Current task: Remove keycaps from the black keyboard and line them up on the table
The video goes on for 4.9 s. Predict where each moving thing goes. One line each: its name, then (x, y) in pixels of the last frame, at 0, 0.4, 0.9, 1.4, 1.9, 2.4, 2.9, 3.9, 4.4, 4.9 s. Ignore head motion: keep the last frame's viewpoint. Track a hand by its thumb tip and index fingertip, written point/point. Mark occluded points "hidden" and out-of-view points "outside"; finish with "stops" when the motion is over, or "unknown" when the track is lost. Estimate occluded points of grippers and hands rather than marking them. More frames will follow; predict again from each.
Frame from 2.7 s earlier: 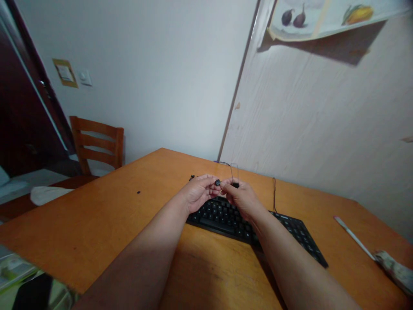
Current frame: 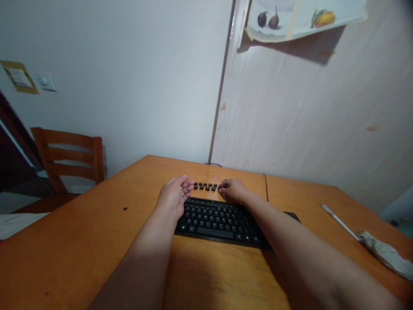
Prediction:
wire keycap puller: (225, 185) (224, 185) (224, 186) (224, 186) (231, 176) (234, 183) (229, 194) (228, 192) (236, 186) (235, 186)
left hand: (188, 178)/(188, 179) (189, 179)/(189, 180) (191, 179)/(191, 181) (192, 180)/(191, 182) (194, 179)/(193, 182) (200, 182)/(199, 185) (208, 189)/(207, 194) (210, 197)/(210, 201) (211, 201)/(212, 204) (219, 198)/(218, 192)
right hand: (220, 192)/(220, 190) (220, 192)/(220, 191) (220, 193)/(220, 191) (220, 193)/(220, 191) (225, 179)/(224, 183) (229, 180)/(225, 189) (222, 202)/(219, 205) (218, 195)/(222, 202) (226, 190)/(227, 197) (224, 184)/(226, 195)

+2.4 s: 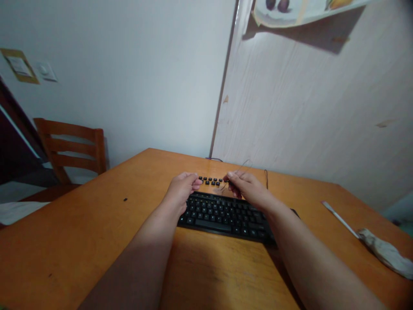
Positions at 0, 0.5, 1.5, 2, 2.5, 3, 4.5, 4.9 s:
wire keycap puller: (234, 177) (228, 188) (227, 186) (235, 181) (234, 180) (243, 172) (226, 182) (226, 183)
left hand: (199, 175)/(198, 179) (207, 183)/(206, 187) (209, 191)/(210, 194) (210, 194)/(211, 197) (218, 191)/(217, 186) (211, 192)/(212, 189) (217, 191)/(215, 185) (216, 188)/(213, 183)
right hand: (229, 174)/(225, 183) (220, 196)/(218, 199) (217, 189)/(221, 196) (225, 184)/(226, 191) (223, 178)/(225, 189) (234, 171)/(231, 180) (221, 189)/(216, 185) (217, 190)/(219, 186)

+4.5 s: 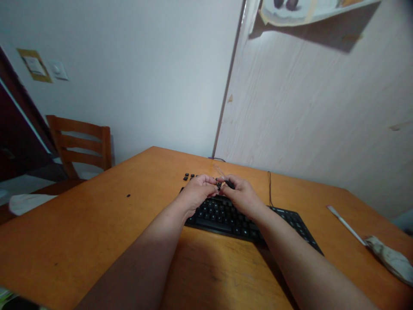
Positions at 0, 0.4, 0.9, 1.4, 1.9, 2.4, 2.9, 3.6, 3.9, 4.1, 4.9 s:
wire keycap puller: (228, 182) (227, 183) (229, 184) (236, 178) (231, 180) (227, 184) (230, 181) (228, 174) (223, 176) stops
black keycap: (219, 183) (218, 184) (218, 184) (229, 182) (223, 194) (222, 194) (225, 192) (222, 180) (214, 180) stops
left hand: (218, 190)/(217, 184) (217, 187)/(215, 182) (217, 186)/(216, 184) (205, 176)/(204, 177) (201, 173)/(199, 175) (203, 175)/(201, 177) (203, 176)/(202, 178) (212, 183)/(210, 181) (215, 185)/(212, 178) (215, 184)/(212, 177) (212, 182)/(211, 178)
right hand: (222, 189)/(218, 185) (219, 190)/(220, 185) (222, 188)/(220, 186) (231, 184)/(231, 184) (229, 185)/(227, 186) (222, 196)/(226, 195) (226, 191)/(231, 191) (221, 181)/(229, 186) (216, 179)/(223, 188) (216, 179)/(220, 187) (217, 180)/(217, 185)

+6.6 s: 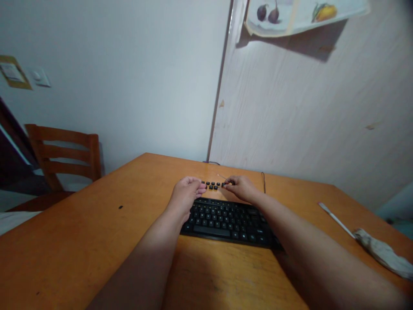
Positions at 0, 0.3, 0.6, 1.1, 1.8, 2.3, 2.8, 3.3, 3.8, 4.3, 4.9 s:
wire keycap puller: (230, 181) (229, 184) (227, 186) (226, 185) (227, 186) (227, 185) (243, 177) (251, 180) (232, 192) (226, 196) (232, 193)
left hand: (202, 182)/(201, 183) (201, 181)/(199, 183) (202, 181)/(200, 183) (201, 182)/(200, 184) (202, 182)/(201, 185) (202, 182)/(201, 185) (206, 184)/(205, 187) (205, 186)/(204, 188) (210, 190)/(209, 194) (211, 192)/(210, 196) (215, 200)/(216, 200)
right hand: (226, 186)/(225, 186) (225, 191)/(225, 190) (224, 191)/(224, 192) (223, 191)/(223, 190) (223, 191)/(222, 190) (222, 189)/(222, 190) (240, 174)/(235, 183) (240, 182)/(237, 183) (225, 198)/(222, 203) (220, 202)/(219, 207) (221, 196)/(226, 204)

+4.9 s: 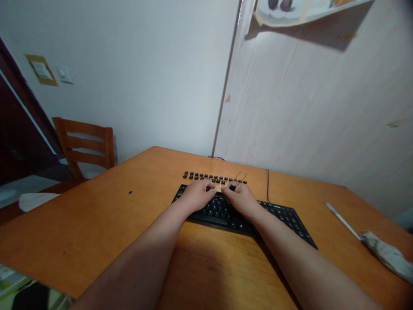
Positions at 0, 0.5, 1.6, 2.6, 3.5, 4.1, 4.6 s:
black keycap: hidden hidden (218, 186) (231, 183) stops
left hand: (216, 191)/(216, 192) (216, 194)/(217, 194) (217, 188)/(215, 180) (208, 177)/(206, 177) (208, 177)/(207, 178) stops
right hand: (222, 188)/(227, 196) (228, 182)/(233, 193) (223, 187)/(221, 183) (234, 186)/(234, 184) (231, 185)/(230, 183) stops

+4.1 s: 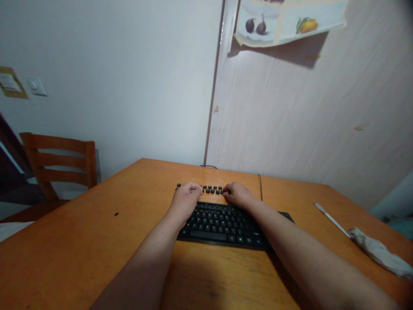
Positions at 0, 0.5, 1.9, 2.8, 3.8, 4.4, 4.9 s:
wire keycap puller: (228, 192) (228, 191) (233, 197) (232, 196) (236, 190) (233, 194) (229, 204)
left hand: (203, 190)/(202, 192) (202, 191)/(203, 192) (209, 196)/(210, 199) (214, 203)/(212, 206) (221, 202)/(220, 199) (216, 200)/(214, 194) (217, 200)/(213, 194)
right hand: (226, 194)/(224, 192) (227, 194)/(225, 191) (222, 203)/(224, 206) (223, 204)/(225, 206) (223, 192)/(228, 199) (223, 193)/(220, 189) (220, 203)/(218, 198)

